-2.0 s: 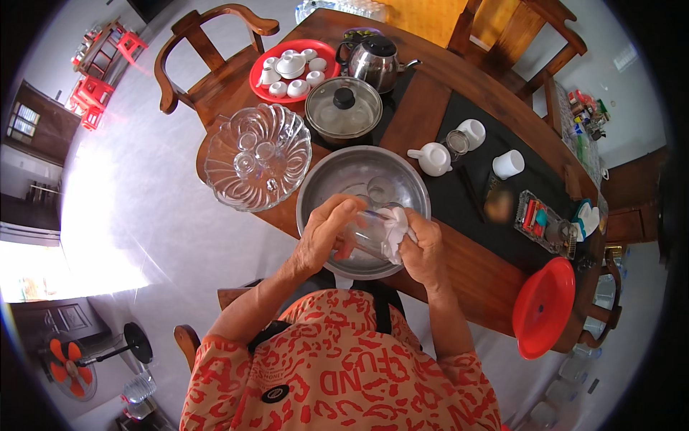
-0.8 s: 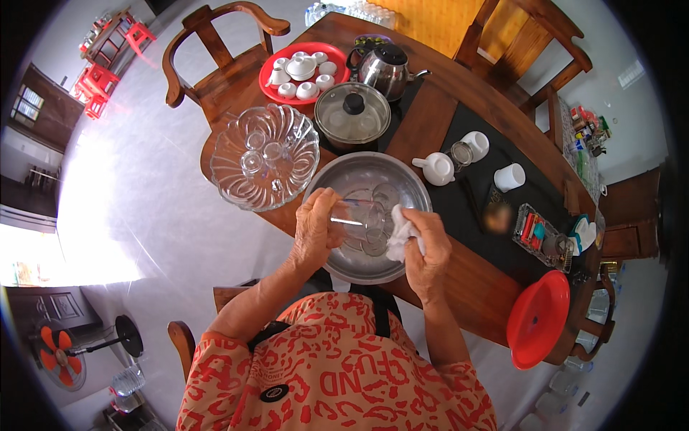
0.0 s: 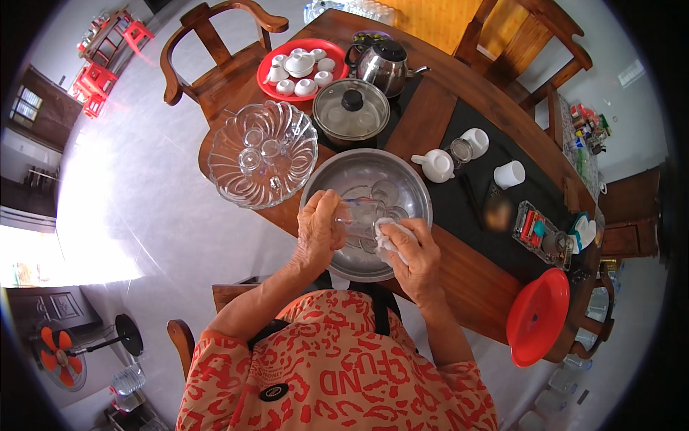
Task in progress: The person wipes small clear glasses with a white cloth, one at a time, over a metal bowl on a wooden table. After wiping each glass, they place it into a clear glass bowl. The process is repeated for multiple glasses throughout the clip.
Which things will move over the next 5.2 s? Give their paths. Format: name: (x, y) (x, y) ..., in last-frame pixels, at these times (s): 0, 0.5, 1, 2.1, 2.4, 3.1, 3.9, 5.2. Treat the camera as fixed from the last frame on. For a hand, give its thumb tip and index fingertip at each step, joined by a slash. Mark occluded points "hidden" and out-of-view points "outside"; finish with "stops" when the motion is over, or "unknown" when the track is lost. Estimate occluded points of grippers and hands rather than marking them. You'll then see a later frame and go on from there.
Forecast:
white cloth: (390, 237) (379, 238) (384, 242) (387, 249) (400, 234) (412, 201) (389, 214) (400, 220)
small clear glass with red and blue logo: (360, 221) (359, 219) (362, 219) (366, 224) (370, 226) (390, 221) (390, 236) (391, 234)
left hand: (331, 192)/(339, 201) (326, 185)/(338, 200) (332, 190)/(340, 203) (338, 194)/(351, 202) (352, 210)/(346, 186) (372, 228)/(376, 230) (376, 246)/(381, 244) (372, 246)/(381, 246)
right hand: (387, 246)/(385, 226) (381, 239)/(381, 219) (381, 249)/(383, 225) (394, 235)/(384, 224) (400, 229)/(393, 222) (423, 208)/(417, 189) (397, 224)/(390, 208) (405, 227)/(403, 208)

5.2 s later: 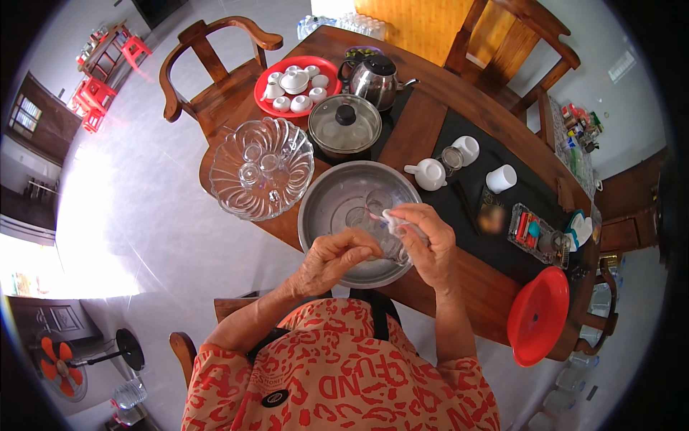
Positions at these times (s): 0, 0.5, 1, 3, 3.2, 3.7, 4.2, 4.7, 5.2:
white cloth: (393, 225) (379, 227) (403, 215) (371, 241) (380, 232) (404, 226) (381, 232) (367, 254) (370, 243)
small clear glass with red and blue logo: (385, 239) (371, 228) (380, 214) (376, 253) (387, 251) (384, 237) (370, 232) (369, 254) (372, 249)
left hand: (368, 251)/(376, 251) (359, 229)/(370, 231) (361, 223)/(370, 225) (374, 262)/(384, 256) (382, 274)/(386, 274) (368, 253)/(377, 250) (364, 249)/(375, 246) (368, 269)/(380, 264) (370, 271)/(380, 268)
right hand: (398, 232)/(396, 214) (378, 243)/(380, 224) (398, 231)/(410, 208) (382, 247)/(377, 233) (388, 231)/(380, 221) (401, 228)/(400, 210) (381, 244)/(381, 228) (371, 269)/(364, 252) (379, 259)/(371, 236)

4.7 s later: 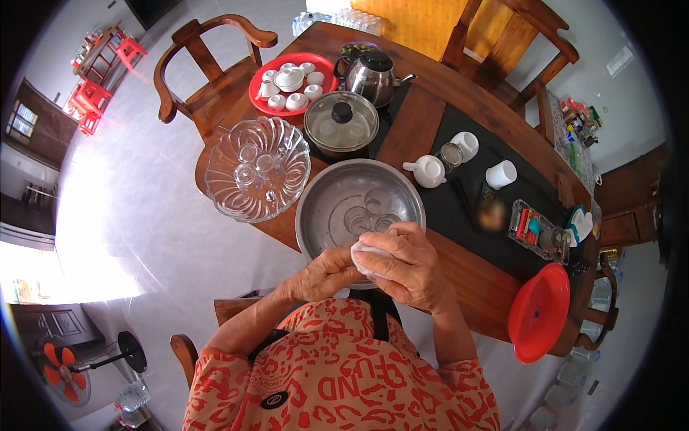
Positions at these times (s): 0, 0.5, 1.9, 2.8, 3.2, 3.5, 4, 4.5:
white cloth: (366, 256) (369, 245) (399, 229) (396, 226) (387, 234) (386, 219) (388, 216) (386, 211)
small clear glass with red and blue logo: (368, 256) (371, 252) (366, 225) (372, 233) (370, 218) (364, 221) (367, 203) (366, 198)
left hand: (367, 271)/(379, 266) (369, 273)/(379, 270) (345, 232)/(363, 237) (341, 227)/(359, 234) (334, 218)/(355, 220) (341, 225)/(361, 227) (334, 211)/(354, 208) (343, 213)/(366, 206)
right hand: (370, 272)/(363, 255) (378, 261)/(370, 239) (393, 252)/(405, 212) (394, 236)/(396, 210) (382, 248)/(380, 233) (383, 230)/(383, 213) (401, 222)/(397, 188) (385, 219)/(397, 194)

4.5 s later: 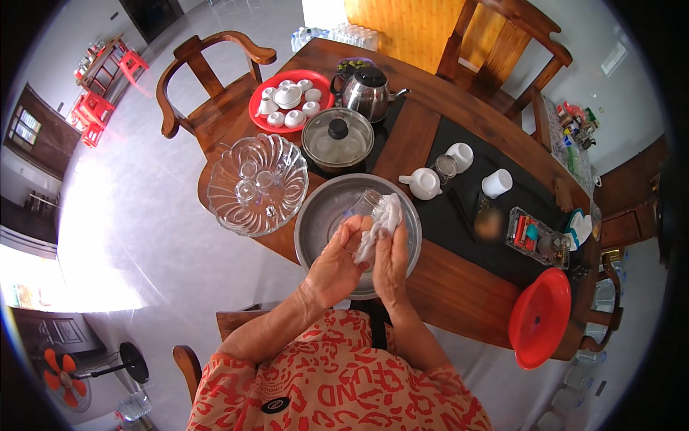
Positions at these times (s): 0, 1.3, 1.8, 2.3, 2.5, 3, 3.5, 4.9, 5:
white cloth: (381, 223) (381, 239) (366, 240) (369, 220) (363, 230) (367, 235) (358, 258) (363, 270) (364, 267)
small clear glass with red and blue logo: (362, 211) (367, 242) (354, 227) (354, 222) (353, 222) (344, 217) (344, 220) (278, 229) (239, 218)
left hand: (339, 226)/(362, 218) (360, 261)/(368, 256) (353, 230)/(347, 201) (354, 231)/(346, 197) (350, 231)/(350, 200) (335, 219)/(348, 203) (326, 205)/(340, 196) (289, 239)/(277, 217) (252, 227)/(232, 208)
right hand: (380, 231)/(392, 207) (385, 240)/(373, 223) (369, 251)/(367, 227) (363, 241)/(370, 212) (360, 246)/(363, 221) (375, 235)/(363, 230) (354, 264)/(361, 241) (367, 270)/(359, 257) (369, 264)/(361, 252)

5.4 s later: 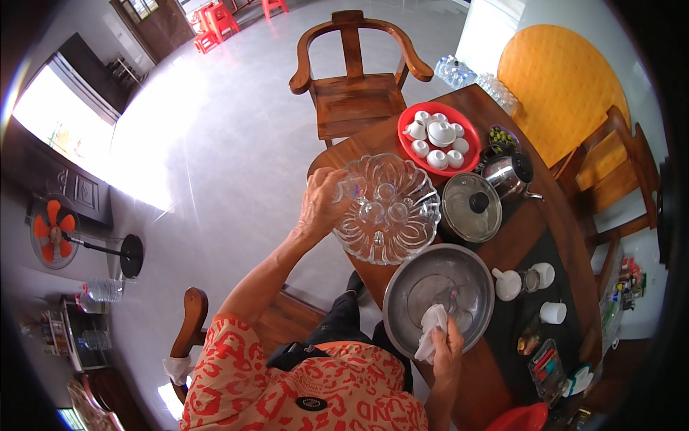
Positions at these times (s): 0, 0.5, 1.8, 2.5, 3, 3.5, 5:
white cloth: (432, 330) (430, 327) (467, 358) (453, 370) (494, 362) (499, 346) (459, 335)
small clear glass with red and blue logo: (349, 191) (366, 188) stops
small clear glass: hidden hidden (429, 323) (452, 351) (478, 347) (477, 325) (445, 349)
left hand: (348, 199)/(344, 172) (361, 203)/(374, 179) (407, 330)/(424, 329) (427, 359)/(446, 360) (432, 326)/(451, 309) (404, 319)/(416, 305) (433, 362)/(443, 354)
right hand: (438, 328)/(435, 317) (436, 325)/(434, 316) (475, 358)/(476, 343) (481, 359)/(466, 332) (483, 366)/(503, 338) (481, 345)/(506, 324) (452, 336)/(460, 319)

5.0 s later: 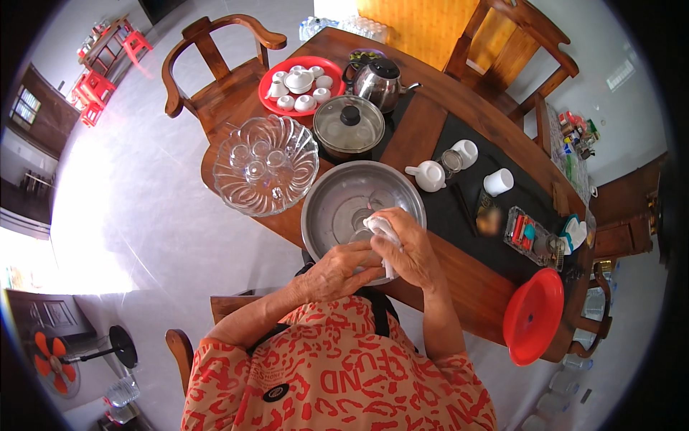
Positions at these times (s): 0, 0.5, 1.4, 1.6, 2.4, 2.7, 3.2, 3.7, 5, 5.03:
white cloth: (382, 235) (399, 232) (385, 270) (394, 258) (388, 259) (381, 270) (378, 256) (389, 256) (394, 243) (394, 243)
small clear glass: (379, 256) (378, 235) (367, 239) (370, 241) (371, 242) (362, 248) (364, 243) (374, 243) (368, 250) (368, 250)
left hand: (378, 275)/(383, 263) (378, 251)/(377, 211) (358, 250)/(373, 217) (357, 252)/(376, 220) (360, 253)/(373, 213) (360, 268)/(371, 229) (361, 251)/(368, 221) (362, 245)/(374, 216) (364, 275)/(376, 240) (363, 275)/(374, 240)
right hand: (372, 239)/(375, 220) (399, 234)/(389, 219) (389, 270)/(375, 242) (405, 254)/(382, 239) (386, 256)/(377, 243) (380, 265)/(370, 247) (376, 268)/(376, 241) (378, 258)/(381, 237) (382, 256)/(377, 244) (383, 255)/(375, 243)

